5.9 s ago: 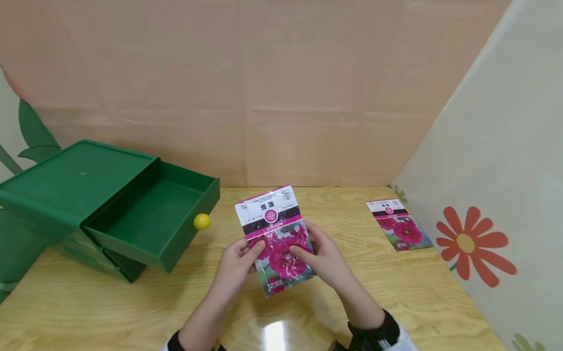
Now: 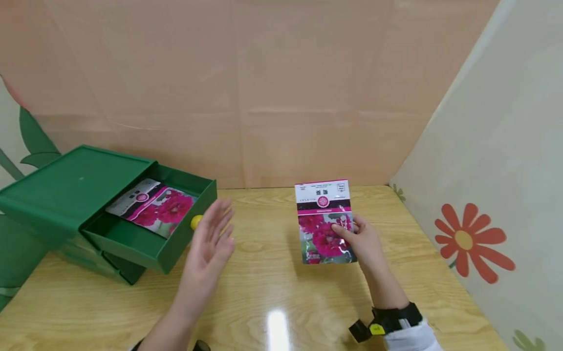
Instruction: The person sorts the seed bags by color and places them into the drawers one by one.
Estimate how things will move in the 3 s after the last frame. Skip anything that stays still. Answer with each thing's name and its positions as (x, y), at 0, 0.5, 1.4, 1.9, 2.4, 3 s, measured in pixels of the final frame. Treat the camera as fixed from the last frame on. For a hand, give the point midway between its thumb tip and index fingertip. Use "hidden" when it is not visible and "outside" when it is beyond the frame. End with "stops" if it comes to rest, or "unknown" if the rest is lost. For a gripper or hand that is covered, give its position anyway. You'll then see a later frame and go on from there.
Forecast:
pink flower seed packet: (325, 222) (287, 241) (282, 248) (277, 252) (276, 253) hidden
left hand: (240, 214) (267, 232) (285, 246) (285, 251) (283, 251) unknown
right hand: (350, 220) (316, 238) (310, 237) stops

